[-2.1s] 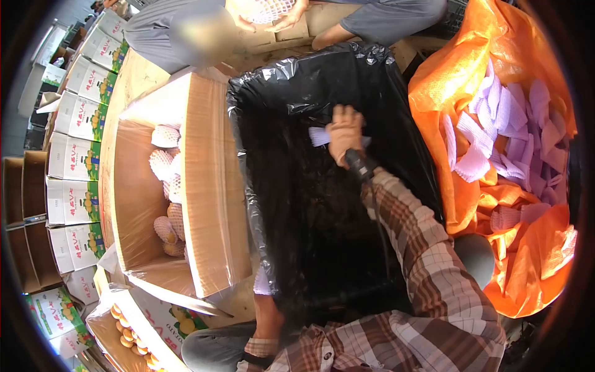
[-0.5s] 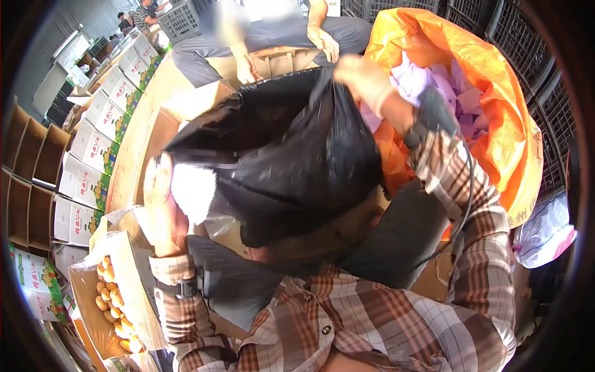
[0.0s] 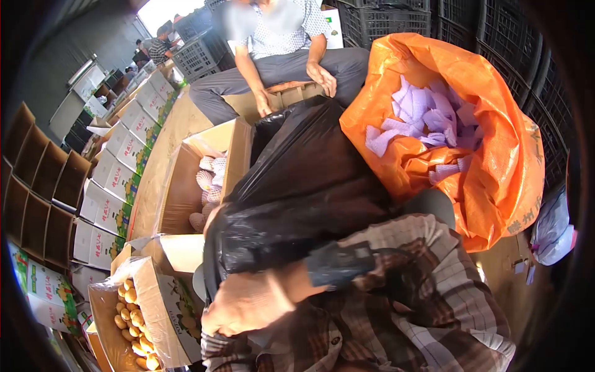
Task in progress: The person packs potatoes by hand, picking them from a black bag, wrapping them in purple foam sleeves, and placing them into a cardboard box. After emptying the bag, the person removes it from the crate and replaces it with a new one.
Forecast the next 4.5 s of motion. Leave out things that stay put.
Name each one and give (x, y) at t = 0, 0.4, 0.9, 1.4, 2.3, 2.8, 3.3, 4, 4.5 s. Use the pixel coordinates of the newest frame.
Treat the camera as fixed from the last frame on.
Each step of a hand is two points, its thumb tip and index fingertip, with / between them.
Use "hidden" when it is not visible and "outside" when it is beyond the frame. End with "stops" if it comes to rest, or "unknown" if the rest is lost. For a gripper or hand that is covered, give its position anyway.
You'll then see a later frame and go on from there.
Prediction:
black plastic bag: (293, 195) (295, 217) (235, 217) (234, 255) outside outside hidden hidden hidden
black plastic crate: (279, 139) (279, 139) (279, 139) (279, 139) (304, 212) (298, 127) (253, 52) (253, 52) hidden
orange woven sack: (446, 135) (446, 135) (446, 135) (446, 135) (446, 135) (446, 135) (446, 135) (459, 208) (524, 236)
purple foam sleeve: hidden hidden hidden hidden hidden hidden (265, 273) (417, 195) (377, 179)
left hand: (248, 198)/(248, 184) (277, 230)/(287, 218) (225, 214)/(226, 203) (241, 249)/(230, 225) (238, 330)/(224, 318) (213, 354)/(206, 343) (273, 236)/(265, 204) (453, 197)/(460, 192) (406, 170)/(408, 161)
right hand: (227, 330)/(226, 325) (316, 151)/(305, 147) (162, 180)/(159, 193) (257, 237)/(236, 218) (255, 199)/(250, 193) (303, 191)/(299, 180) unknown

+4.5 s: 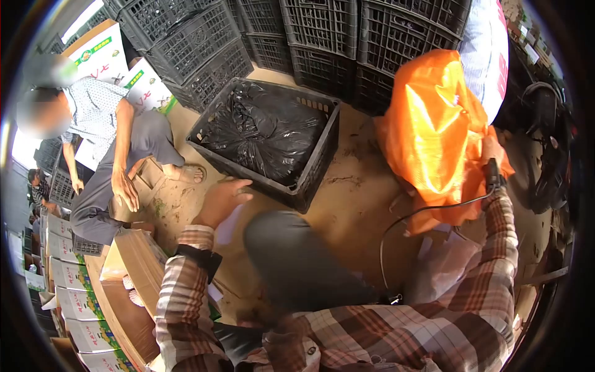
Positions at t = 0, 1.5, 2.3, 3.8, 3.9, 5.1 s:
orange woven sack: (442, 135) (414, 190) stops
black plastic crate: (265, 141) (253, 154) (248, 166) (228, 187) (214, 205) (203, 228)
black plastic bag: (263, 130) (263, 130) (263, 130) (263, 130) (263, 130) (161, 248)
purple foam sleeve: (228, 225) (208, 189) (218, 286) (264, 237) (245, 253) (154, 213)
left hand: (249, 195)/(247, 181) (210, 190)/(211, 189) (217, 281)/(215, 281) (257, 246)/(253, 240) (242, 264)/(236, 256) (161, 217)/(149, 208)
right hand: (483, 141)/(484, 144) (326, 182)/(325, 179) (314, 189)/(311, 182) (285, 214)/(283, 212) (267, 231)/(265, 228) (203, 215)/(204, 206)

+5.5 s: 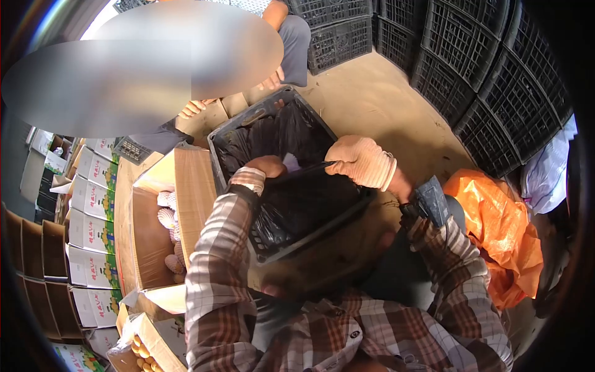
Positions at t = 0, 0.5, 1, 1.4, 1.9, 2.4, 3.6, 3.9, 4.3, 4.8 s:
black plastic bag: (293, 172) (291, 175) (289, 175) (283, 175) (284, 173) (279, 180) (298, 186) (298, 197) (295, 183) (282, 174)
purple foam sleeve: (290, 163) (267, 154) hidden hidden hidden hidden hidden hidden hidden (244, 180)
left hand: (282, 173)/(280, 175) (256, 149)/(246, 149) (245, 183)/(251, 175) (254, 163)/(257, 158) (288, 199)/(277, 197) (312, 236)/(307, 232) (260, 278)/(253, 265) (289, 307)/(285, 299) (264, 226)/(259, 210) (192, 176)/(185, 172)
right hand: (329, 169)/(334, 164) (344, 137)/(349, 133) (344, 128)/(344, 124) (264, 174)/(260, 153) (279, 168)/(278, 167) (297, 193)/(287, 195) (385, 179)/(393, 169) (397, 152)/(397, 154) (367, 144)/(369, 153) (349, 114)/(359, 105)

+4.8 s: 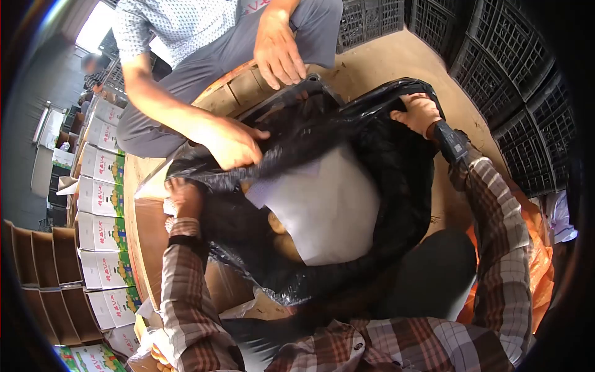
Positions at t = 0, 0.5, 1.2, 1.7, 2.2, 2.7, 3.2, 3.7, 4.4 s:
orange woven sack: (530, 265) (530, 265) (530, 265) (530, 265) (530, 265) (530, 265) (530, 265) (519, 292) (516, 280)
black plastic crate: (307, 191) (307, 191) (307, 191) (307, 191) (307, 191) (321, 194) (310, 192) (316, 194) (316, 194)
black plastic bag: (307, 191) (307, 186) (316, 198) (316, 198) (316, 198) (321, 196) (310, 192) (316, 194) (316, 194)
white paper sheet: (324, 206) (324, 206) (318, 199) (149, 185) (112, 274) (131, 281) stops
left hand: (198, 188)/(190, 182) (237, 179)/(231, 171) (279, 226)/(277, 217) (137, 290)/(138, 283) (121, 291)/(117, 291) (302, 299)/(306, 287) (309, 306)/(305, 304) (326, 334)/(330, 316) (402, 324)/(414, 310)
right hand: (393, 117)/(404, 105) (407, 193)/(405, 192) (430, 202)/(429, 185) (451, 218)/(449, 198) (419, 194)/(413, 187) (435, 226)/(432, 230) (413, 243)/(409, 239) (466, 317)/(473, 313) (517, 261)/(523, 258)

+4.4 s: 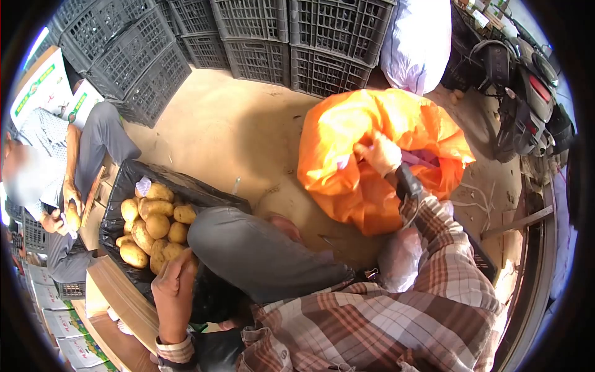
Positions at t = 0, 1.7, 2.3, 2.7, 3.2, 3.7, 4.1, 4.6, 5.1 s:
orange woven sack: (381, 158) (252, 150) (231, 130) (227, 151) stops
purple foam sleeve: hidden (204, 160) (181, 160) (141, 268) (248, 314) (127, 283) (124, 282) (122, 270) (126, 278)
bunch of purple foam sleeves: hidden hidden hidden (269, 145) (267, 142) (137, 213) (131, 231) (131, 225) (131, 225)
long yellow potato: (178, 259) (178, 259) (178, 259) (178, 259) (178, 259) (178, 259) (178, 259) (178, 266) (175, 272)
left hand: (190, 269)/(188, 255) (186, 158)/(182, 136) (174, 165)/(175, 157) (135, 265)/(123, 253) (225, 317)/(222, 317) (127, 297)/(126, 294) (126, 295)/(126, 289) (126, 281)/(124, 276) (130, 292)/(127, 285)
right hand: (358, 147)/(370, 139) (272, 128)/(256, 105) (228, 112)/(216, 101) (273, 165)/(274, 149) (256, 138)/(246, 133) (130, 223)/(121, 214) (134, 255)/(110, 240) (177, 269)/(171, 274) (171, 275)/(165, 273)

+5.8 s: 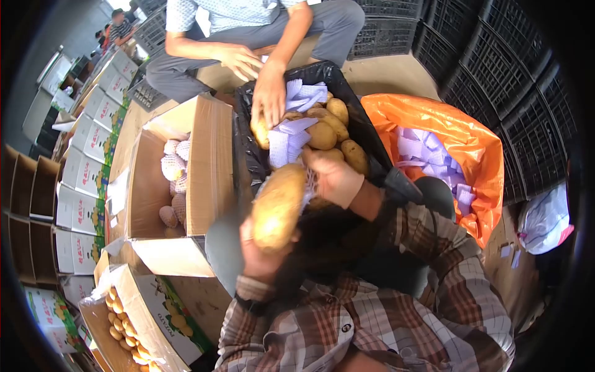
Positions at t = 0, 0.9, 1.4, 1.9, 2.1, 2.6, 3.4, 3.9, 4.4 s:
purple foam sleeve: (302, 184) (166, 187) stops
long yellow potato: (278, 206) (165, 186) stops
yellow potato: (322, 136) (322, 132) (316, 127) (277, 183) (253, 208) (147, 201) hidden hidden hidden
purple foam sleeve: hidden (273, 154) (248, 132) (299, 170) (278, 169) (147, 199) hidden hidden hidden
yellow potato: hidden hidden (328, 157) (328, 157) (328, 157) (328, 157) (327, 152) (289, 135) (278, 197)
purple foam sleeve: hidden hidden hidden hidden hidden (292, 143) (275, 153) (263, 152) (291, 168)
left hand: (246, 212)/(276, 201) (265, 153)/(265, 137) (246, 139)/(244, 138) (241, 190)/(279, 179) (226, 216)/(245, 197) (151, 211)/(139, 200) (273, 144)/(266, 143) (250, 151)/(259, 145) (258, 207)/(280, 186)
right hand: (301, 156)/(287, 160) (318, 141)/(311, 123) (317, 118)/(315, 116) (292, 169)/(278, 178) (291, 143)/(278, 150) (307, 179)/(308, 175) (320, 162)/(322, 152) (310, 126)/(295, 124) (292, 184)/(277, 177)

